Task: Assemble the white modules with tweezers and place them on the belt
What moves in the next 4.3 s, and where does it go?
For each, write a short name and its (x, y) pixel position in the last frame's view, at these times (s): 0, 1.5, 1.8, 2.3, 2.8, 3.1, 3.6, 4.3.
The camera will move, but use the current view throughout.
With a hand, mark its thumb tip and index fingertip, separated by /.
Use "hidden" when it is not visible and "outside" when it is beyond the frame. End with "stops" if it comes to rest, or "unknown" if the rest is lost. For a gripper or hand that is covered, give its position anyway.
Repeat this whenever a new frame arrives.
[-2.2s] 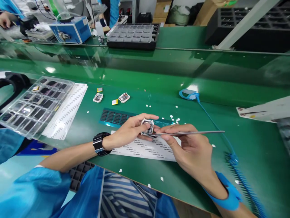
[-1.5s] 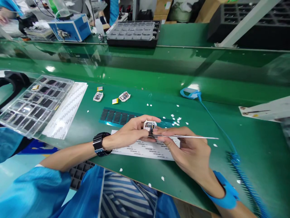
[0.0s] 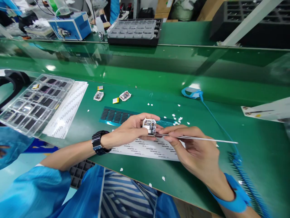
metal tweezers: (196, 139) (193, 124) (198, 124) (194, 124) (206, 120) (213, 121) (194, 131) (193, 133)
white module with yellow battery: (150, 127) (146, 124) (147, 125) (146, 125) (145, 123) (146, 121) (151, 126) (150, 126)
left hand: (154, 137)/(161, 120) (151, 140)/(156, 122) (149, 139)/(156, 124) (149, 139)/(156, 124) (150, 137)/(154, 120) (157, 133)/(150, 115) (162, 139)/(157, 121) (160, 138)/(156, 120)
right hand: (165, 135)/(167, 137) (176, 132)/(179, 132) (184, 130)/(186, 130) (181, 130)/(183, 130) (191, 122)/(193, 122) (186, 120)/(191, 121) (169, 128)/(174, 129) (168, 127)/(174, 130)

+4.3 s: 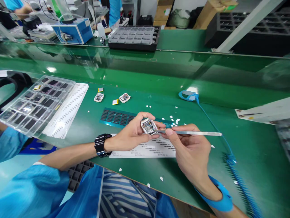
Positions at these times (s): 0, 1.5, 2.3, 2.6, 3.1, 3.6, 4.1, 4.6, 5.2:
metal tweezers: (189, 133) (201, 138) (206, 128) (204, 125) (208, 123) (206, 115) (190, 115) (190, 135) (187, 139)
white module with yellow battery: (149, 127) (144, 125) (146, 125) (139, 96) (118, 74) stops
white module with yellow battery: (125, 97) (125, 97) (125, 97) (125, 97) (125, 97) (128, 108) (141, 123) (145, 130) (146, 133)
left hand: (158, 138)/(154, 121) (154, 131)/(152, 119) (155, 136)/(158, 113) (143, 98)/(145, 87) (131, 101)/(127, 92) (139, 113)/(140, 103) (146, 121)/(152, 114) (150, 129)/(159, 122) (146, 132)/(160, 124)
right hand: (166, 128)/(171, 131) (174, 130)/(181, 131) (186, 122)/(184, 123) (180, 120)/(180, 122) (179, 120)/(181, 122) (200, 104)/(193, 123) (171, 116)/(170, 120) (155, 130)/(157, 128) (153, 131)/(153, 131)

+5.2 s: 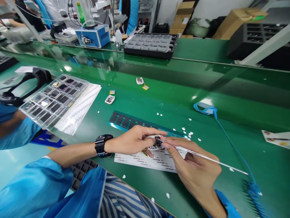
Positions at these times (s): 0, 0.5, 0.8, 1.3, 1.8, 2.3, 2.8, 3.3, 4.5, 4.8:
metal tweezers: (204, 157) (201, 160) (207, 151) (162, 142) (192, 134) (207, 132) (209, 134) (213, 129) (219, 129) (216, 129)
white module with yellow battery: (156, 143) (153, 142) (149, 135) (138, 109) (152, 124) (158, 135) (159, 135) (162, 127) (160, 84) (160, 84)
white module with yellow battery: (110, 99) (110, 99) (110, 99) (110, 99) (110, 99) (110, 99) (110, 99) (110, 99) (113, 93) (130, 100)
left hand: (156, 142)/(172, 135) (156, 140)/(172, 140) (154, 132)/(162, 132) (138, 107)/(140, 102) (156, 126)/(150, 116) (159, 139)/(162, 128) (160, 141)/(161, 126) (162, 131)/(161, 117) (118, 99)/(115, 92) (138, 106)/(135, 92)
right hand: (163, 142)/(165, 143) (164, 143)/(164, 142) (171, 136)/(171, 135) (145, 148)/(146, 151) (169, 136)/(168, 138) (178, 129)/(178, 131) (181, 129)/(180, 131) (188, 123)/(184, 126) (191, 123)/(190, 123) (195, 123)/(190, 125)

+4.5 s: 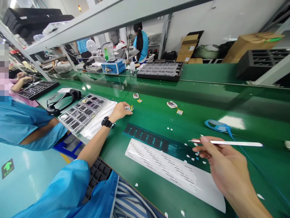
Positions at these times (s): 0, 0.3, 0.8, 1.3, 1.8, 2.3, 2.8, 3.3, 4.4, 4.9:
metal tweezers: (226, 143) (222, 143) (190, 151) (195, 155) (197, 158) (197, 161) (200, 155) (220, 151) (187, 169) (183, 169)
white module with yellow battery: (128, 108) (144, 115) (165, 145) (166, 140) (166, 147) (165, 146) (169, 150) (164, 146) (165, 148) (165, 151)
left hand: (132, 113)/(130, 108) (150, 120)/(147, 108) (172, 152)/(170, 141) (173, 147)/(168, 139) (170, 153)/(174, 143) (167, 149)/(168, 145) (166, 154)/(171, 152) (166, 149)/(166, 146) (170, 152)/(171, 149) (172, 158)/(173, 153)
right hand: (197, 136)/(200, 139) (200, 135)/(200, 139) (176, 153)/(171, 147) (169, 154)/(176, 159) (175, 151)/(174, 149) (173, 152)/(170, 153) (171, 156)/(170, 156) (189, 146)/(187, 148) (179, 152)/(175, 153) (175, 153)/(169, 153)

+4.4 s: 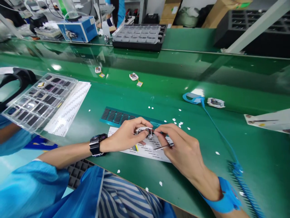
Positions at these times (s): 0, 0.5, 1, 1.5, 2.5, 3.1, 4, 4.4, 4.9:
metal tweezers: (165, 147) (161, 148) (161, 149) (163, 146) (164, 150) (170, 145) (171, 133) (173, 137) (160, 153)
white module with yellow battery: (144, 131) (145, 135) (145, 133) (145, 134) (145, 136) stops
left hand: (149, 133)/(151, 129) (151, 139)/(152, 133) (146, 137)/(148, 128) (148, 138)/(148, 127) (150, 141)/(151, 129) (151, 136)/(151, 131) (152, 141)/(143, 134) (150, 134)/(145, 129) (150, 137)/(147, 132)
right hand: (158, 132)/(154, 133) (154, 133)/(149, 135) (152, 135)/(148, 134) (154, 132)/(151, 134) (153, 136)/(149, 136) (153, 135)/(150, 135) (147, 138)/(154, 142) (152, 134)/(151, 136) (153, 137)/(146, 137)

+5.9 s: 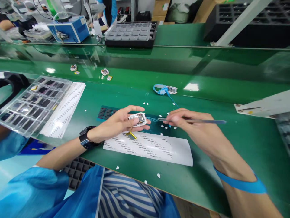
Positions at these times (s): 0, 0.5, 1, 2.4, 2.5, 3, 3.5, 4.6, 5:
metal tweezers: (193, 121) (163, 123) (162, 123) (179, 119) (180, 120) (197, 105) (188, 96) (179, 131) (179, 130)
white module with yellow battery: (138, 119) (131, 121) (132, 121) (133, 118) (134, 119) (137, 126) (133, 117) (140, 126) (139, 127)
blue anti-static strap with coiled cord: (161, 90) (161, 90) (161, 90) (161, 90) (161, 90) (161, 90) (157, 98) (178, 103) (178, 103)
left hand: (144, 120)/(144, 111) (137, 119)/(138, 118) (136, 118)/(139, 117) (148, 128)/(138, 114) (149, 130)/(139, 115) (147, 133)/(142, 127) (146, 118)/(143, 116) (145, 115)/(152, 121) (145, 117)/(153, 122)
right hand: (170, 114)/(166, 122) (147, 124)/(148, 124) (145, 125)/(145, 127) (157, 118)/(157, 120) (157, 118)/(158, 120) (179, 100)/(179, 105) (176, 91)/(177, 95) (153, 130)/(149, 134) (153, 130)/(149, 135)

